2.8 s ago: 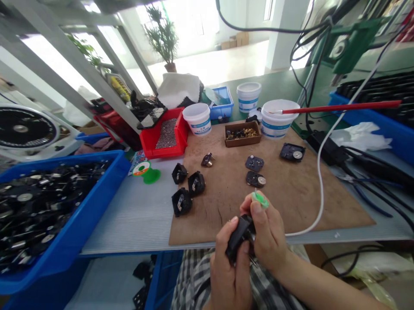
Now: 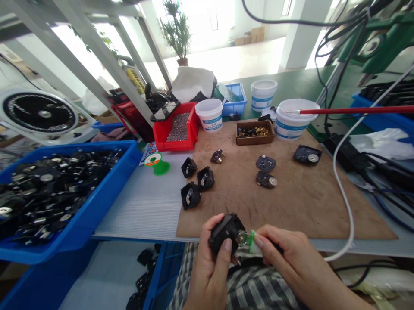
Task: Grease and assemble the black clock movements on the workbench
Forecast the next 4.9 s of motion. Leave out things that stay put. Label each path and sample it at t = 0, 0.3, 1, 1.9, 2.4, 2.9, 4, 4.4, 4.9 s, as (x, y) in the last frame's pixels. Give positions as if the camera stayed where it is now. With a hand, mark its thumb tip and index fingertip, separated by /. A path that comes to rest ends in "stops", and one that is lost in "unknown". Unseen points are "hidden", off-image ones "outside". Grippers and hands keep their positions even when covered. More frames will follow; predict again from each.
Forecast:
black clock movement housing: (226, 234) (227, 234) (224, 231) (224, 231) (225, 230) (224, 231) (223, 227) stops
green-tipped test probe with white cable: (258, 244) (257, 243) (257, 238) (253, 238) (246, 234) (245, 234) (244, 231) stops
black cover plate with silver disc and white gear: (230, 237) (230, 236) (227, 233) (227, 233) (228, 230) (227, 231) (225, 227) stops
left hand: (228, 237)/(221, 220) (229, 235)/(221, 220) (226, 230)/(221, 217) (225, 229)/(220, 217) (226, 228)/(221, 219) (223, 228)/(219, 219) (225, 224)/(218, 214) stops
right hand: (258, 236)/(258, 255) (257, 235)/(257, 254) (263, 244)/(248, 222) (256, 246)/(245, 226) (250, 242)/(240, 223) (248, 242)/(238, 223) (248, 237)/(238, 219) stops

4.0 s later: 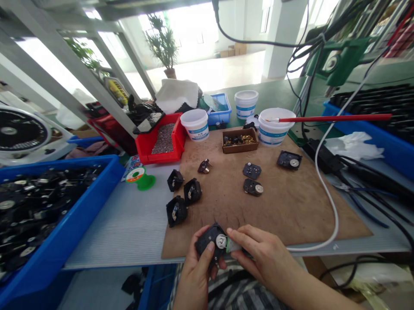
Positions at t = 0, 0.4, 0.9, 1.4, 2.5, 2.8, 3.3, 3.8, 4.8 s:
black clock movement housing: (212, 243) (211, 242) (211, 242) (212, 242) (220, 285) (216, 286) (212, 285) (212, 288) (215, 271)
green-tipped test probe with white cable: (234, 245) (234, 245) (235, 245) (235, 244) (253, 223) stops
black cover plate with silver disc and white gear: (213, 243) (213, 242) (213, 242) (214, 242) hidden hidden (216, 282) (218, 285) (227, 203)
right hand: (238, 251)/(226, 233) (238, 251)/(226, 233) (237, 252)/(226, 234) (237, 251)/(225, 234) (225, 308)/(236, 298) (218, 305)/(235, 299) outside/(232, 298) outside/(233, 301) (232, 190)/(235, 197)

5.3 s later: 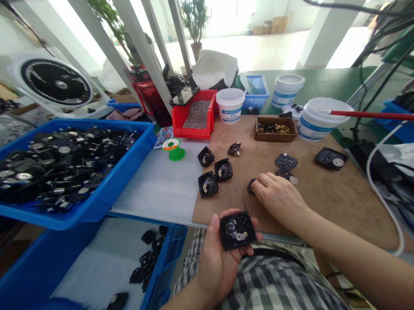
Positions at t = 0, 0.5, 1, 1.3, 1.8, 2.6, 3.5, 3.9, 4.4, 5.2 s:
black clock movement housing: (237, 231) (245, 234) (249, 232) (250, 234) (252, 234) (254, 235) (252, 231) (254, 236) (259, 244) (259, 237)
black cover plate with silver disc and white gear: (253, 186) (267, 190) (252, 192) stops
black cover plate with silver disc: (287, 177) (287, 177) (287, 177) (287, 177) (287, 177) (287, 177) (285, 176) (280, 229) (262, 246) (261, 239)
left hand: (218, 216)/(238, 214) (225, 221)/(244, 215) (230, 222)/(245, 212) (234, 224)/(248, 213) (241, 227)/(252, 214) (241, 223)/(256, 214) (233, 220)/(247, 213) (238, 222)/(256, 219) (239, 226)/(261, 227) (260, 244)/(256, 224)
right hand: (259, 188)/(259, 194) (272, 187)/(274, 191) (274, 208)/(273, 214) (260, 235)/(257, 242) (260, 234)/(258, 245) (257, 234)/(258, 244) (286, 182)/(291, 178) (294, 238)/(290, 227) (280, 261)/(270, 255) (277, 254)/(272, 254)

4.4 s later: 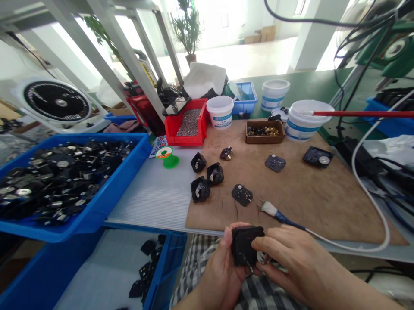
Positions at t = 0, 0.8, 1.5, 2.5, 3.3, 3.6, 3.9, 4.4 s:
black clock movement housing: (247, 245) (249, 238) (249, 235) (254, 225) (258, 238) (258, 233) (258, 243) (245, 232)
green-tipped test probe with white cable: (272, 210) (272, 210) (284, 221) (277, 226) (273, 230) (279, 220) (277, 221) (274, 243)
black cover plate with silver disc: (251, 247) (251, 240) (252, 237) (256, 231) (259, 235) (260, 236) (261, 245) (249, 232)
left hand: (228, 228)/(250, 228) (247, 245)/(246, 226) (250, 243)/(245, 225) (249, 225)/(256, 219) (260, 239)/(267, 232) (250, 239)/(247, 211) (251, 240)/(253, 225) (244, 235)/(239, 217)
right hand: (268, 261)/(257, 255) (267, 255)/(261, 255) (279, 226)/(273, 218) (268, 232)/(267, 226) (270, 236)/(259, 221) (272, 226)/(262, 206) (279, 232)/(268, 210) (281, 250)/(268, 229)

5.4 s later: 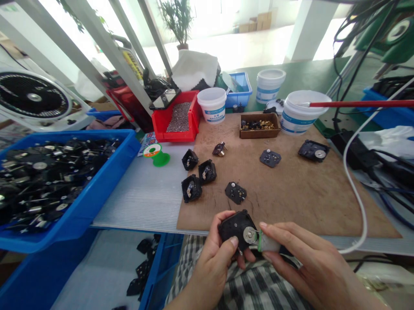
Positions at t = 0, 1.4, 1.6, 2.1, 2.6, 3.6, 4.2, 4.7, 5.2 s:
green-tipped test probe with white cable: (268, 243) (272, 220) (270, 235) (266, 237) stops
left hand: (237, 235)/(232, 217) (242, 230)/(235, 215) (237, 231)/(229, 212) (235, 232)/(228, 212) (234, 232)/(227, 213) (229, 228)/(227, 212) (233, 227)/(227, 213) stops
right hand: (275, 250)/(261, 230) (270, 234)/(263, 212) (275, 240)/(262, 218) (270, 243)/(258, 222) (268, 246)/(256, 223) (267, 243)/(256, 220) (269, 242)/(257, 222) (264, 231)/(265, 251) (262, 229)/(263, 246)

